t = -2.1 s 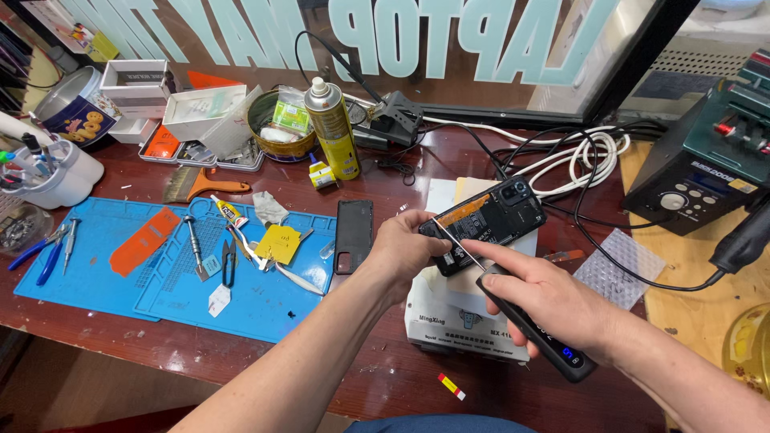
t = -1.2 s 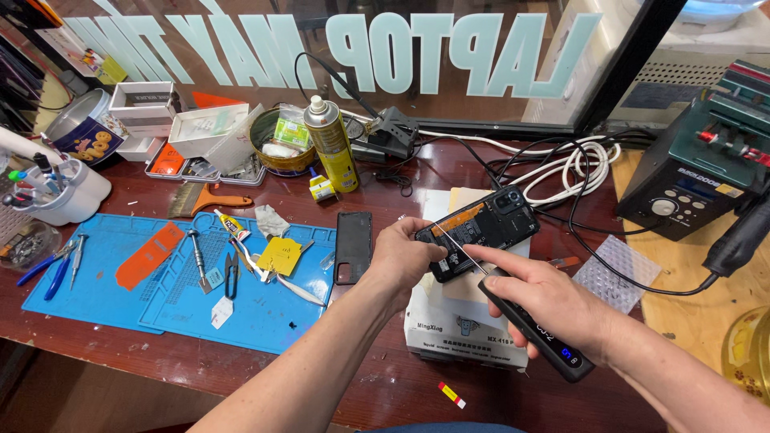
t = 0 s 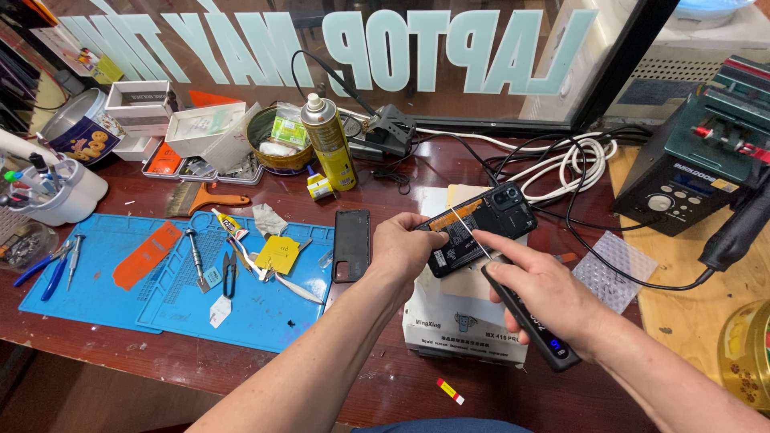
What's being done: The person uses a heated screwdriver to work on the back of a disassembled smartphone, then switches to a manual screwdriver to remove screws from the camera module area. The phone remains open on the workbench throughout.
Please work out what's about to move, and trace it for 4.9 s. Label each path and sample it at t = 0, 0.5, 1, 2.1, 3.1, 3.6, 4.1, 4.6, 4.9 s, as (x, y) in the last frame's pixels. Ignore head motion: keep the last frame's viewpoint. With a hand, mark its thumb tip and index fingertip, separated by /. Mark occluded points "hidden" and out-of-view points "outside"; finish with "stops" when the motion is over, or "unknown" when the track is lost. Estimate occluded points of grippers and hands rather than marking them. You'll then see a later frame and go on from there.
black CJ-2 electric screwdriver tool: (522, 309) (537, 305) (540, 299) (554, 288) (568, 286) (565, 279) (570, 282) (579, 279) (582, 277)
right hand: (484, 264)/(474, 233) (496, 263)/(476, 232) (504, 254)/(486, 228) (522, 242)/(506, 219) (533, 246)/(507, 219) (533, 234)/(512, 206) (538, 239)/(516, 214) (549, 236)/(528, 209) (556, 234)/(538, 209)

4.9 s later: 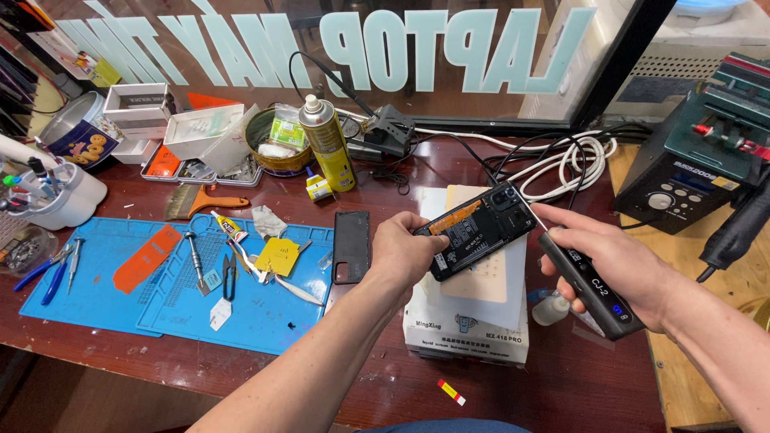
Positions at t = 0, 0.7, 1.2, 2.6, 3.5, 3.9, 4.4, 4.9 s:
black CJ-2 electric screwdriver tool: (585, 279) (524, 314) (516, 313) (574, 251) (500, 322) (496, 326) (488, 325) (487, 327)
left hand: (444, 241)/(435, 234) (443, 252)/(436, 231) (442, 251)/(436, 230) (435, 218)/(438, 202) (442, 244)/(441, 232) stops
right hand: (559, 236)/(540, 210) (477, 282)/(449, 250) (472, 277)/(454, 244) (536, 209)/(516, 183) (460, 284)/(444, 248) (455, 284)/(443, 246) (455, 285)/(451, 244) (464, 279)/(456, 248)

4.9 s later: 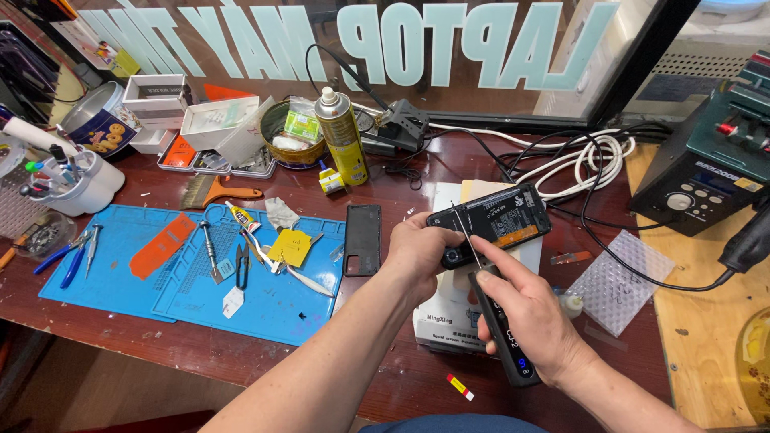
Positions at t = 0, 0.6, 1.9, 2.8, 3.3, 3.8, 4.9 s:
black CJ-2 electric screwdriver tool: (500, 320) (534, 259) (557, 300) stops
right hand: (479, 272)/(471, 241) (521, 206)/(510, 181) (512, 248)/(500, 228) (525, 253)/(508, 227) (529, 251)/(511, 224) (527, 253)/(509, 229) (533, 250)/(515, 226)

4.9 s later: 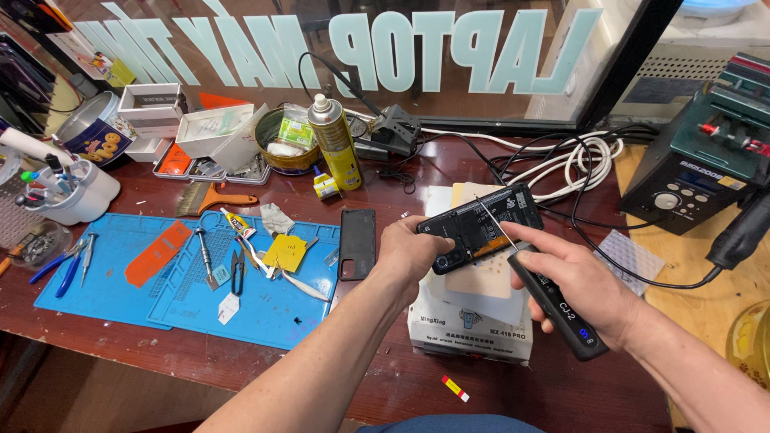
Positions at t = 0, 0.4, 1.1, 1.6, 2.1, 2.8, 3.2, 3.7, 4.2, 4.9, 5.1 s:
black CJ-2 electric screwdriver tool: (551, 298) (549, 303) (571, 292) (569, 292) (573, 290) (576, 287) (571, 287) (567, 287) (580, 289) stops
right hand: (523, 252)/(505, 229) (511, 258)/(488, 234) (541, 248)/(517, 221) (545, 248)/(522, 223) (545, 244)/(523, 218) (554, 245)/(531, 221) (547, 240)/(526, 217) (546, 243)/(526, 219) (559, 246)/(537, 222) (558, 242)/(536, 216) (558, 242)/(540, 222)

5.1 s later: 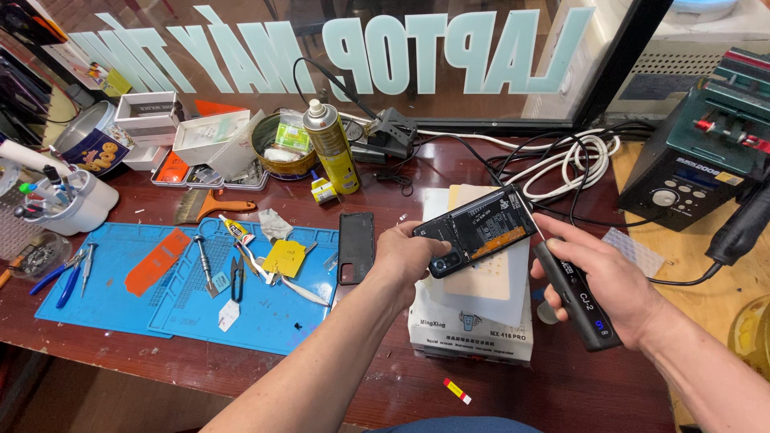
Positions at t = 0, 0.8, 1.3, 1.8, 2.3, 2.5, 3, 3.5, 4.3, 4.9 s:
opened black smartphone: (475, 231) (484, 244) (465, 245) (467, 247) (478, 247) (476, 248) (479, 248) (476, 248) stops
black CJ-2 electric screwdriver tool: (573, 289) (555, 255) (544, 272) (544, 280) (527, 282) (528, 283) (541, 283) (549, 288) stops
left hand: (446, 249)/(441, 235) (475, 206)/(482, 192) (458, 210)/(467, 196) (462, 211)/(471, 198) (466, 213)/(464, 202) (465, 217)/(462, 203) (463, 216)/(463, 203) stops
right hand: (555, 242)/(537, 222) (529, 209)/(509, 182) (499, 244)/(481, 203) (505, 246)/(484, 207) (493, 257)/(484, 212) (485, 250)/(477, 211) (492, 251)/(480, 214) (500, 250)/(489, 212) (501, 247)/(490, 216) (510, 244)/(498, 213)

